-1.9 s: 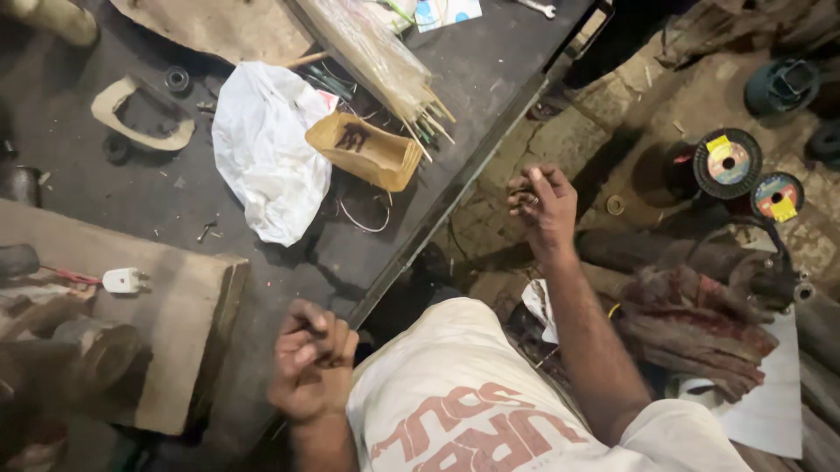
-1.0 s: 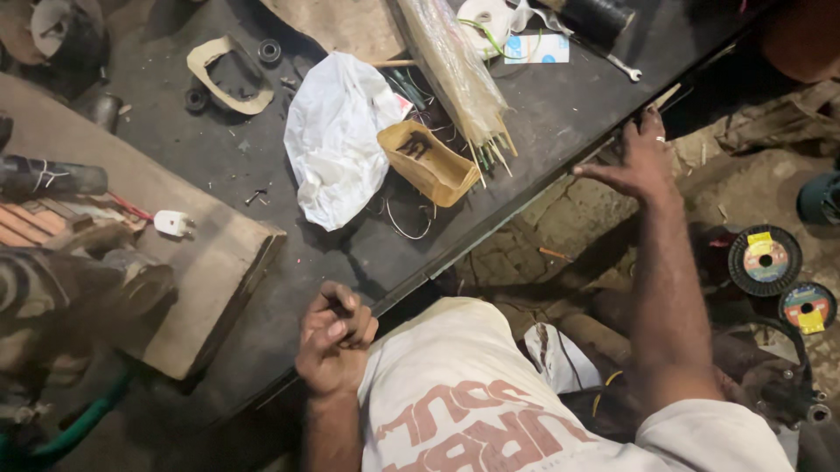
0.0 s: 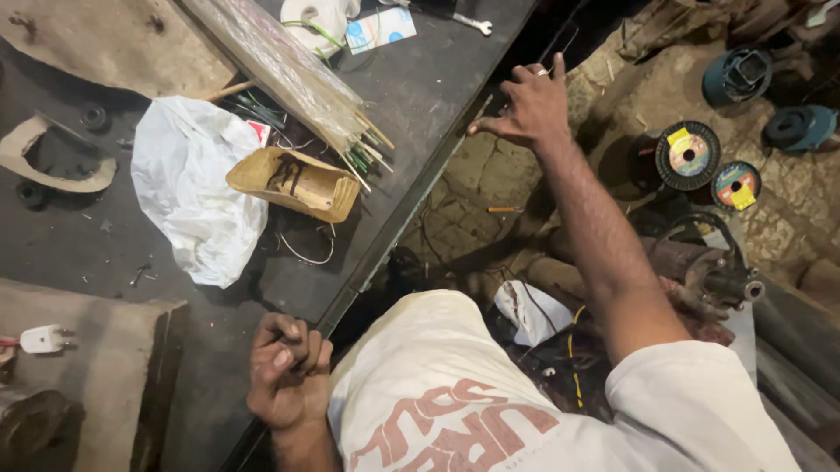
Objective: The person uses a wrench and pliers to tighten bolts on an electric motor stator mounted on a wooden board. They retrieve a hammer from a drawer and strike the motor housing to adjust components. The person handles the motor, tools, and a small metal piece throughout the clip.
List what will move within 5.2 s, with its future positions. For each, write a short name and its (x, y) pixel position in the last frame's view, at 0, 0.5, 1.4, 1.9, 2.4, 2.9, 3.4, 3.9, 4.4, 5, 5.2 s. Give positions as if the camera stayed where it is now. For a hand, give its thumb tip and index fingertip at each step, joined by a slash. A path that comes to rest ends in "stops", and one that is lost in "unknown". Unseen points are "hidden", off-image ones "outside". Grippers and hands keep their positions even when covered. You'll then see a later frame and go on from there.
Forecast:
dark metal tool drawer: (535, 52) (533, 81) (570, 25) (604, 10) (621, 12) stops
long steel rod: hidden hidden hidden hidden hidden hidden hidden (618, 69) (684, 50) (707, 19) (639, 54)
left hand: (280, 356)/(290, 333) (286, 359)/(300, 342) (451, 243)/(449, 229) (445, 207)/(444, 197) (445, 168)/(447, 165) (450, 184)/(451, 177) (459, 201)/(456, 198) (446, 217)/(448, 210) (450, 222)/(450, 215) (447, 235)/(446, 225) (451, 226)/(448, 216)
right hand: (469, 139)/(506, 94) (501, 175)/(522, 167) (511, 144)/(523, 123) (551, 156)/(553, 146) (564, 105)/(577, 107) (536, 97)/(559, 85) (554, 43)/(547, 25) (631, 68)/(635, 72) (675, 52)/(686, 41) outside/(697, 12) (603, 55)/(622, 43)

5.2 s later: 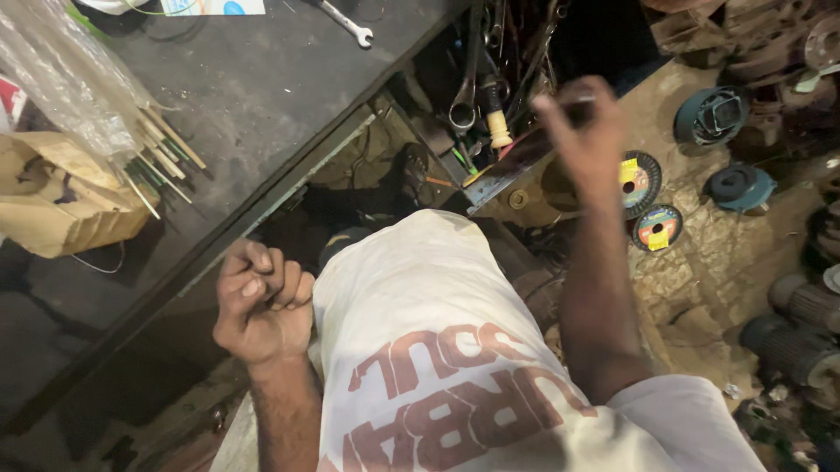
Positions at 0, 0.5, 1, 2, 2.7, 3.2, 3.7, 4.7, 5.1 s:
long steel rod: (567, 111) hidden hidden hidden hidden hidden hidden (509, 115) (481, 143)
left hand: (252, 286)/(261, 266) (246, 290)/(256, 268) (263, 286)/(271, 267) (271, 285)/(278, 267) (285, 280)/(291, 265) (277, 284)/(283, 268) (285, 282)/(291, 265) (386, 266)/(378, 245) (502, 398)/(522, 375)
right hand: (530, 97)/(556, 89) (506, 108)/(498, 83) (480, 125)/(495, 106) (562, 58)/(585, 44) (440, 150)/(448, 128) (498, 109)/(522, 105) unknown

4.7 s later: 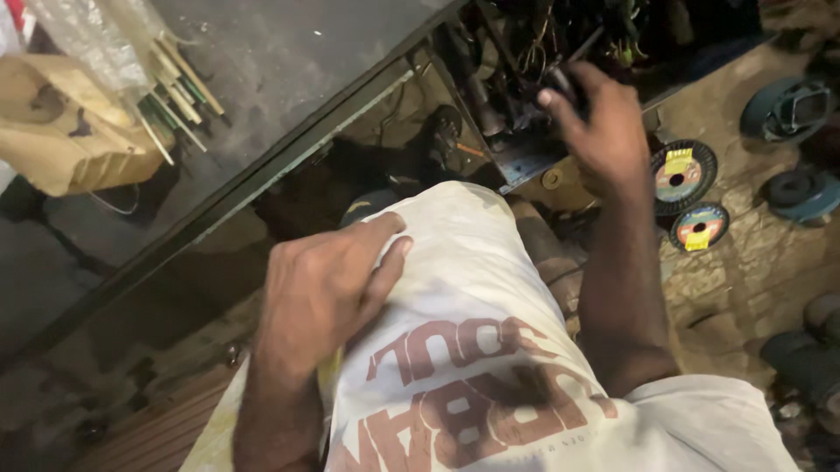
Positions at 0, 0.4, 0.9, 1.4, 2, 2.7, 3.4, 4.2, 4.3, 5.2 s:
long steel rod: (564, 87) (527, 115) (523, 115) (556, 85) (445, 213) outside outside outside outside outside
left hand: (407, 246)/(401, 223) (521, 427)/(550, 409) (601, 442)/(618, 434) (380, 279)/(381, 268) (162, 314)/(169, 291) (82, 451)/(100, 426) outside outside outside outside
right hand: (539, 99)/(558, 74) (510, 127)/(526, 98) (510, 131)/(526, 104) (526, 102)/(540, 80) (439, 199)/(439, 186) outside outside outside outside outside

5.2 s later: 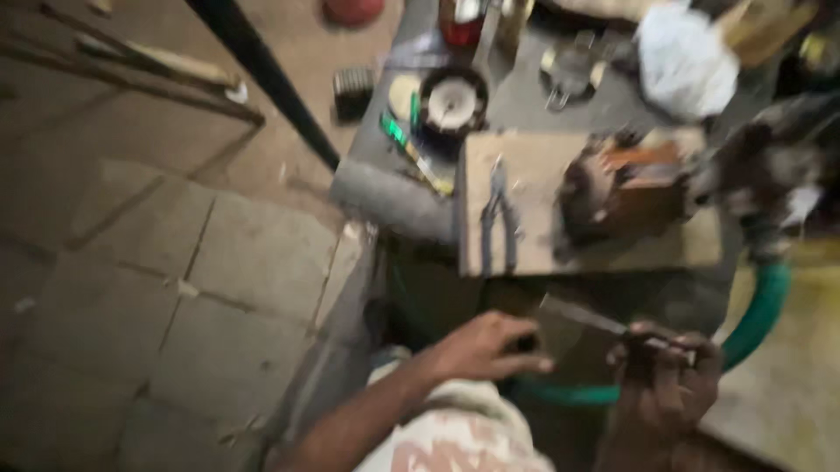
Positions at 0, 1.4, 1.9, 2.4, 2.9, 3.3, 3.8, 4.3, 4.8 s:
long steel rod: (617, 329) (692, 285) (643, 260) (726, 324) (656, 266) (653, 274) (708, 346) (650, 284) (709, 350)
left hand: (546, 367)/(535, 346) (546, 230)/(563, 149) (547, 219)/(589, 145) (534, 204)/(584, 148) (536, 200)/(580, 149) stops
right hand: (684, 347)/(683, 344) (691, 279)/(761, 307) (669, 273)/(736, 300) (674, 294)/(743, 336) (660, 287)/(727, 322) (668, 300)/(730, 345) (674, 328)/(735, 390) (651, 294)/(711, 342) (669, 325)/(731, 381)

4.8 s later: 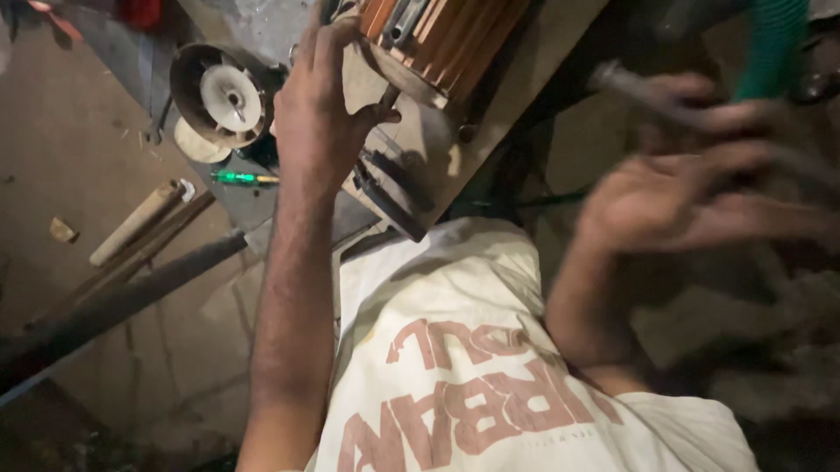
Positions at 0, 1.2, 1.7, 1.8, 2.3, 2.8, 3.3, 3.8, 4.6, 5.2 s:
long steel rod: (715, 125) (578, 124) (670, 118) (644, 122) (590, 148) (623, 163) (601, 183) (501, 74) outside outside
left hand: (394, 112)/(352, 28) (396, 112)/(351, 23) (398, 112)/(351, 28) (397, 113)/(350, 32) (401, 107)/(358, 21) (401, 104)/(354, 10) (389, 84)/outside (373, 48)/(374, 19) (375, 2)/outside outside
right hand: (639, 135)/(776, 142) (660, 147)/(797, 170) (665, 127)/(816, 139) (663, 127)/(797, 144) (583, 141)/(648, 99) (645, 179)/(646, 171) (603, 180)/(609, 161) (584, 16)/outside outside outside

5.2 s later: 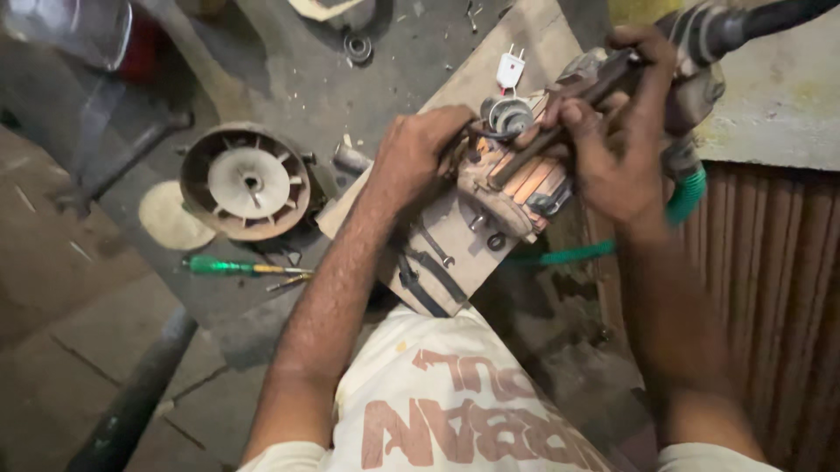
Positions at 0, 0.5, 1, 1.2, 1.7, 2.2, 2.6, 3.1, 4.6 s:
long steel rod: (564, 121) (693, 80) (575, 129) (689, 84) (674, 109) (690, 194) (599, 259) (562, 253) (640, 263)
left hand: (465, 139)/(471, 119) (468, 138)/(469, 125) (466, 136)/(467, 124) (464, 136)/(468, 123) (463, 138)/(468, 124) (450, 155)/(449, 142) (451, 243)/(463, 171) (433, 223)/(451, 163) (427, 219)/(442, 165)
right hand: (589, 92)/(649, 35) (667, 67)/(671, 47) (615, 101)/(639, 65) (665, 75)/(705, 38) (654, 104)/(721, 57) (711, 199)/(797, 190) (627, 256)/(687, 259) (609, 268)/(666, 274) (596, 255)/(651, 253)

